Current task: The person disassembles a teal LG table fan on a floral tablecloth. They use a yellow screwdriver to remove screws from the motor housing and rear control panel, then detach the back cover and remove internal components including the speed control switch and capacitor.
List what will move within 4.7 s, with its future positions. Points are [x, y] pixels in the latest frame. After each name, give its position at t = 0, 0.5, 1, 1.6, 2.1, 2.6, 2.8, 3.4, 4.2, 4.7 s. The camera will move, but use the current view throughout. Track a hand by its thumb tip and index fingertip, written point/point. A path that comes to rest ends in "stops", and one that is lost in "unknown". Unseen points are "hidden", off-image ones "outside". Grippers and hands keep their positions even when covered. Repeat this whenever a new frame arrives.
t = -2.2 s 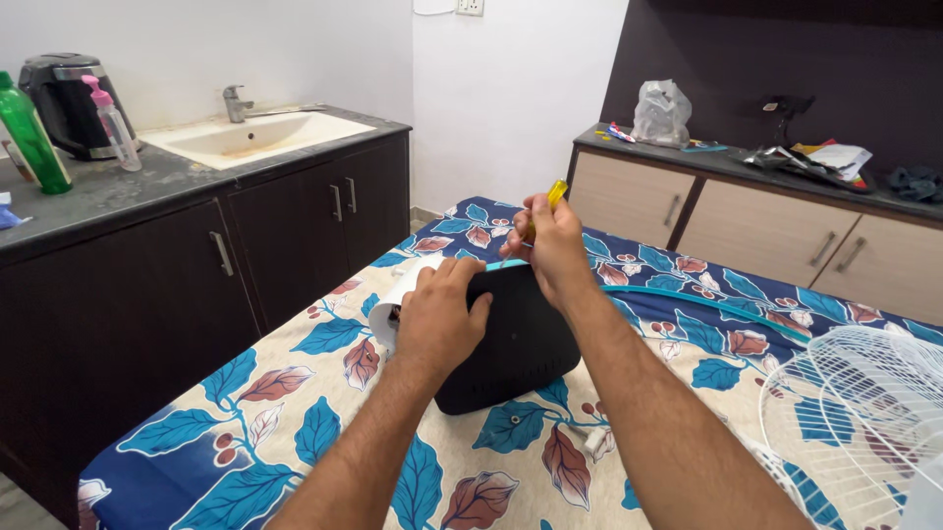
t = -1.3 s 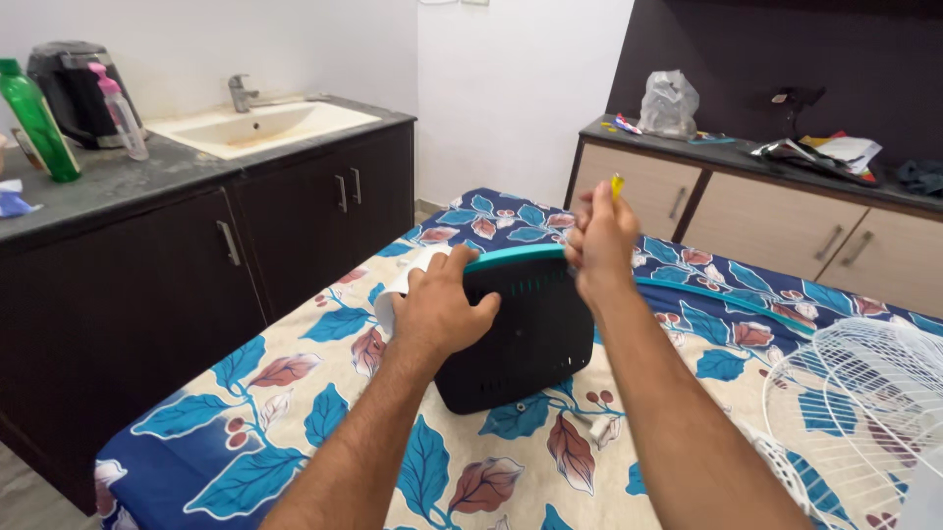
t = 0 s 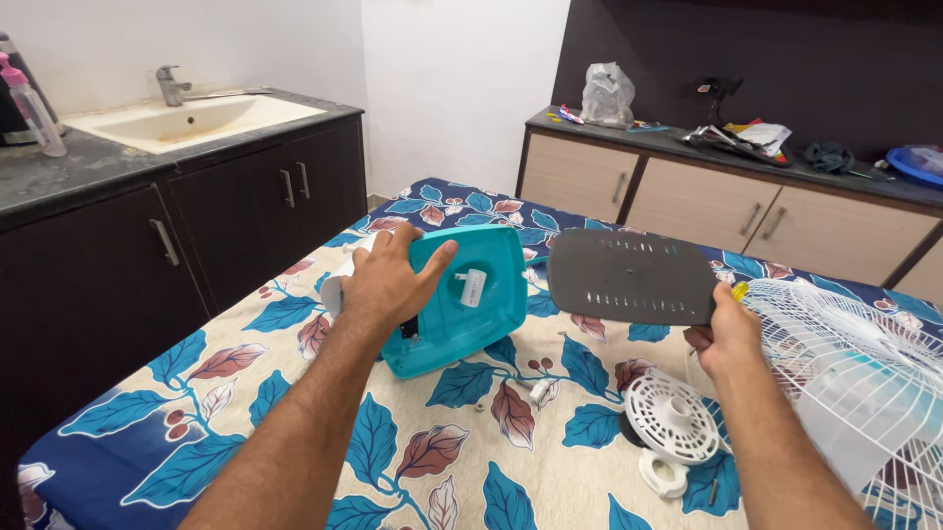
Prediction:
yellow screwdriver: [740, 291] [684, 283] [483, 309] [490, 346] [551, 401] outside [690, 389] [722, 355] [454, 318] [468, 343]
black fan base cover: [632, 277] [603, 311] stops
left hand: [452, 251]/[418, 239] [427, 277]/[403, 222] [407, 314]/[396, 309] [398, 308]/[399, 320] [400, 310]/[403, 321] [400, 311]/[401, 320] [402, 311]/[402, 322] [405, 314]/[404, 324] [420, 312]/[401, 308] [420, 317]/[407, 310]
right hand: [722, 284]/[710, 294] [662, 294]/[702, 293] [494, 296]/[483, 307] [497, 326]/[489, 338] [553, 439]/[537, 435] [667, 529]/[653, 503] [693, 462]/[682, 433] [713, 390]/[717, 381] [448, 322]/[444, 304] [467, 346]/[457, 334]

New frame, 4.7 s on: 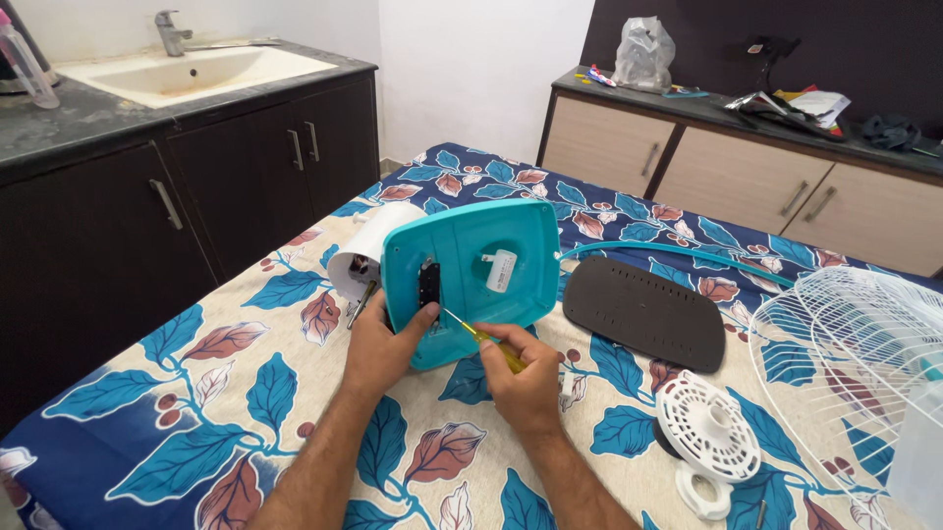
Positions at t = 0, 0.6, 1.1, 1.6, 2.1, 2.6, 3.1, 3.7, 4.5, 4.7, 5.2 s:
yellow screwdriver: [486, 342] [484, 316] [482, 312] [480, 307] [480, 300] [476, 296] [486, 299] [483, 298] [471, 290] [480, 300] [480, 266]
left hand: [433, 309]/[419, 300] [435, 310]/[429, 299] [437, 308]/[427, 300] [437, 306]/[427, 298] [438, 309]/[425, 300] [443, 310]/[432, 302] stops
right hand: [485, 345]/[474, 330] [474, 318]/[474, 306] [476, 312]/[478, 303] [476, 306]/[477, 300] [480, 291]/[483, 309] [467, 295]/[490, 301] [471, 294]/[496, 303] [470, 291]/[498, 292] [476, 287]/[494, 307] [470, 299]/[499, 301] [455, 280]/[479, 287]

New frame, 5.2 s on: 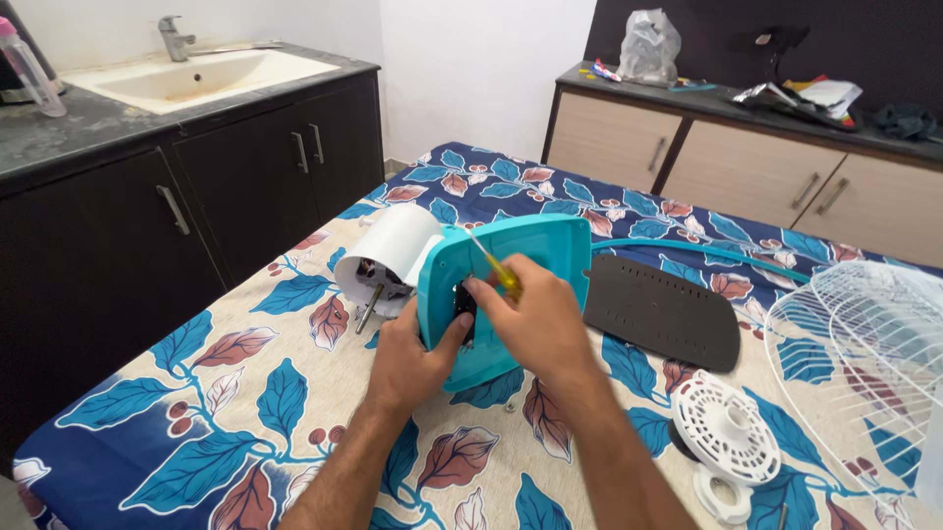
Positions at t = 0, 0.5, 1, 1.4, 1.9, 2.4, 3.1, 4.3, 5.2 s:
yellow screwdriver: [497, 266] [466, 263] [461, 272] [459, 278] [465, 277] [459, 279] [452, 284] [465, 277] [625, 258]
teal fan body with white motor: [491, 291] [489, 293] [490, 290] [487, 290] [486, 289] [486, 290] [487, 292] [487, 290] [468, 290]
left hand: [466, 319]/[453, 304] [463, 321]/[452, 305] [464, 319]/[451, 302] [462, 320]/[451, 303] [460, 319]/[450, 301] [462, 318]/[449, 301] [458, 321]/[448, 301] [462, 318]/[449, 307] [442, 311]/[392, 283]
right hand: [471, 281]/[495, 287] [465, 278]/[484, 274] [466, 281]/[482, 271] [467, 290]/[481, 277] [466, 287]/[480, 279] [465, 287]/[475, 276] [461, 295]/[466, 273] [462, 282]/[473, 277] [611, 252]/[614, 257]

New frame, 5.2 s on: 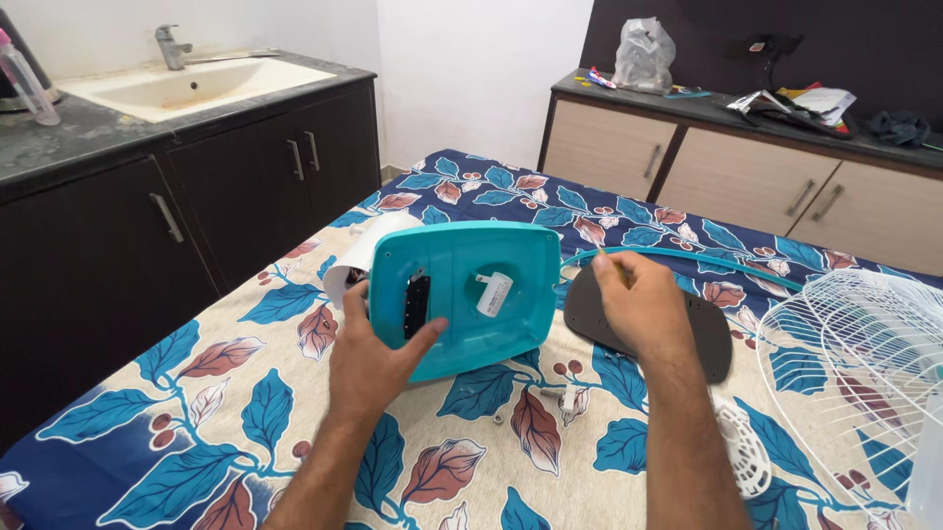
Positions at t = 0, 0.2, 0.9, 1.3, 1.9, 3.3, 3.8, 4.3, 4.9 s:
yellow screwdriver: [614, 265] [596, 234] [515, 292] [515, 295] [518, 293] [511, 288] [512, 288] [505, 285] [503, 287]
left hand: [430, 319]/[380, 291] [427, 317]/[381, 293] [435, 318]/[394, 305] stops
right hand: [600, 259]/[604, 264] [590, 247]/[590, 248] [525, 295]/[529, 308] [528, 292]/[525, 318] [531, 291]/[538, 323] [511, 293]/[536, 313] [519, 287]/[538, 332] [512, 295]/[542, 322] [504, 294]/[538, 308]

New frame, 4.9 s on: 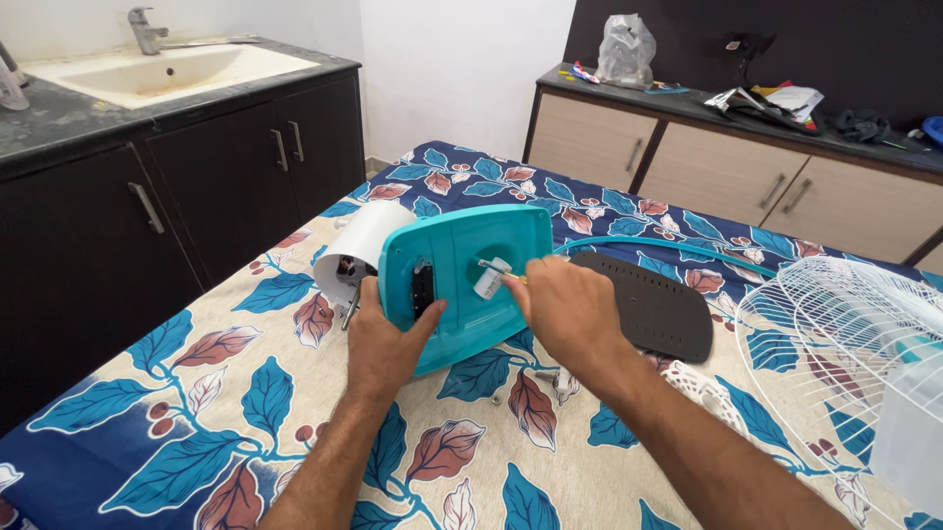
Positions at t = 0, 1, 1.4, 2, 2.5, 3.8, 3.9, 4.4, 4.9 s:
yellow screwdriver: [502, 274] [503, 275] [503, 275] [510, 279] [502, 273] [493, 253] [494, 254] [503, 252] [504, 254]
right hand: [503, 280]/[536, 294] [496, 285]/[524, 290] [497, 282]/[530, 290] [504, 286]/[534, 299] [509, 279]/[534, 303] [483, 259]/[499, 271] stops

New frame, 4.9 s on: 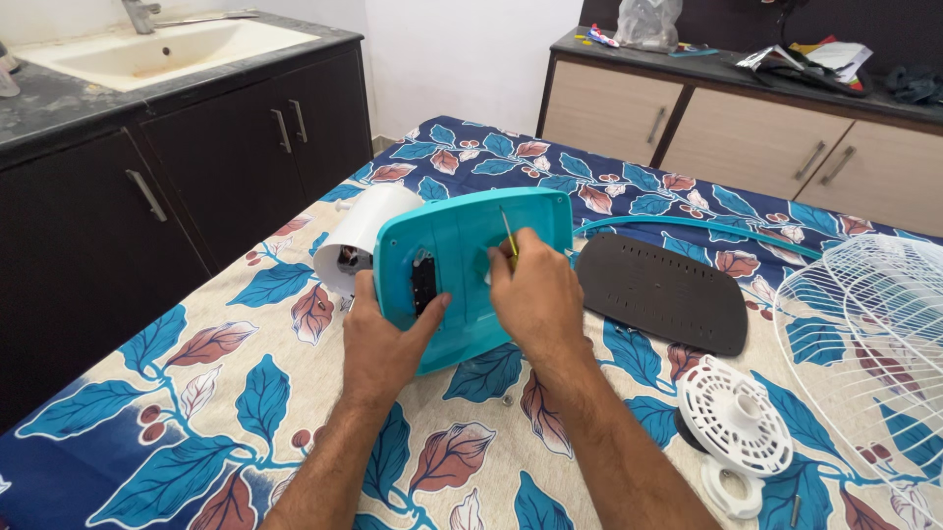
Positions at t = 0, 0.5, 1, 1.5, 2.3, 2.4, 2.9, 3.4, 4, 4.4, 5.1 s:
yellow screwdriver: [511, 241] [517, 242] [598, 254] [547, 267] [556, 279] [575, 269] [652, 271] [618, 291] [635, 250] [446, 298] [469, 294]
white capacitor: [491, 274] [496, 264] [581, 301] [517, 298] [534, 324] [554, 324] [642, 320] [601, 339] [588, 359] stops
left hand: [445, 299]/[399, 285] [445, 300]/[399, 284] [443, 301]/[398, 284] [442, 301]/[398, 284] [449, 306]/[398, 276] [448, 305]/[400, 277] [447, 304]/[398, 277] [444, 306]/[397, 280] [436, 302]/[397, 282] [377, 288]/[398, 277] [385, 287]/[400, 288]
right hand: [491, 252]/[507, 258] [503, 251]/[510, 250] [571, 269]/[572, 271] [527, 287]/[524, 284] [544, 299]/[540, 300] [564, 292]/[560, 292] [645, 297]/[647, 299] [610, 306]/[613, 310] [613, 258]/[612, 267] [416, 299]/[444, 281] [439, 295]/[448, 282]

